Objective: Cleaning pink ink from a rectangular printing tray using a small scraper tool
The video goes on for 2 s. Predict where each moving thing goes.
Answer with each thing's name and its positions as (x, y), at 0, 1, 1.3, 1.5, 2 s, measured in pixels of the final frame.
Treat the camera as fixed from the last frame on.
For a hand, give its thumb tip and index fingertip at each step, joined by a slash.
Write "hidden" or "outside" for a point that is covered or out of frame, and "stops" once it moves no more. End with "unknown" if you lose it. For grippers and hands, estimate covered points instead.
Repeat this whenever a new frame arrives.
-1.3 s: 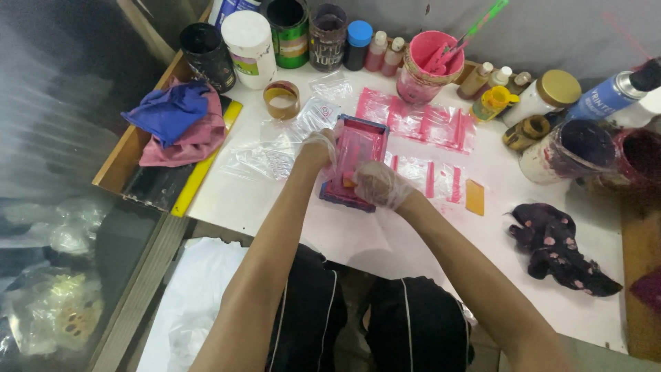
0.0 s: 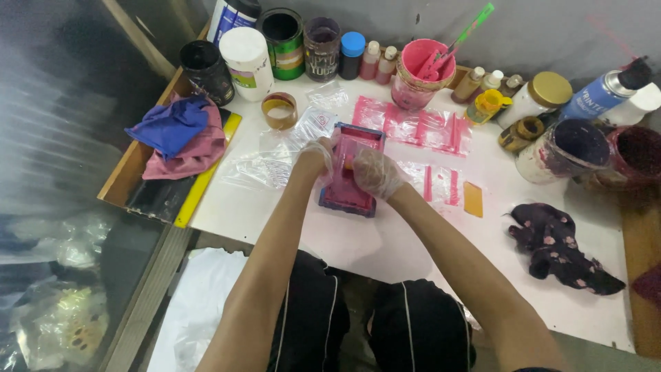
small orange scraper: (349, 165) (351, 136) (351, 154) (345, 185) (355, 163)
left hand: (350, 147)/(338, 148) (351, 159)/(343, 147) (346, 165)/(345, 147) (347, 171)/(340, 155) (348, 160)/(337, 154)
right hand: (350, 161)/(354, 163) (357, 138)/(362, 139) (349, 155)/(353, 157) (350, 180)/(352, 181) (350, 172)/(357, 166)

